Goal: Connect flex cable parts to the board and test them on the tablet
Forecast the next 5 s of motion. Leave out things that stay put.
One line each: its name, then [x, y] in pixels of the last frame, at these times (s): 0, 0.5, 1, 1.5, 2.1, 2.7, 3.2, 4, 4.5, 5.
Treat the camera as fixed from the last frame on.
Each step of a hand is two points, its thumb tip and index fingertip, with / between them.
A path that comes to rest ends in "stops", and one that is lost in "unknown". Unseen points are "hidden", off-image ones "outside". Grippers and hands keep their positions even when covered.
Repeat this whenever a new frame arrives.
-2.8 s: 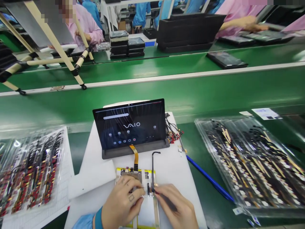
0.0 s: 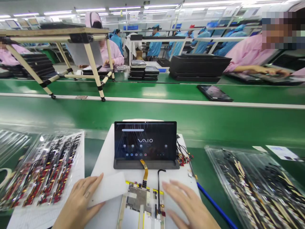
white foam pad: [105, 189] [146, 219] [163, 212] [163, 206] [165, 205] [167, 217] [161, 212] [152, 205] [159, 199] [168, 206]
left hand: [100, 195]/[103, 175] [139, 219]/[147, 206] [153, 219]/[163, 207] [152, 216]/[161, 206] [153, 216]/[161, 204] [151, 221]/[161, 214] unknown
right hand: [165, 204]/[162, 184] [146, 169]/[142, 156] [174, 164]/[168, 156] [179, 167]/[172, 164] [183, 167]/[178, 161] [183, 165]/[178, 157] [166, 143]/[169, 128] [186, 161]/[192, 148] [186, 161]/[189, 149] [185, 163]/[190, 152]

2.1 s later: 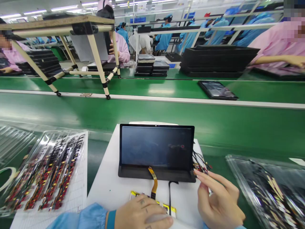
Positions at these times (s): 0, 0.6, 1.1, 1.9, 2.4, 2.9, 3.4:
white foam pad: [177, 225] outside outside [161, 222] [169, 215] [178, 225] [180, 226]
left hand: outside/[172, 221] outside unknown
right hand: [199, 179]/[195, 174] [199, 178]/[194, 168] [178, 149]/[183, 133] [204, 173]/[213, 160] [203, 172]/[208, 159] [201, 174]/[210, 163] [203, 173]/[212, 161]

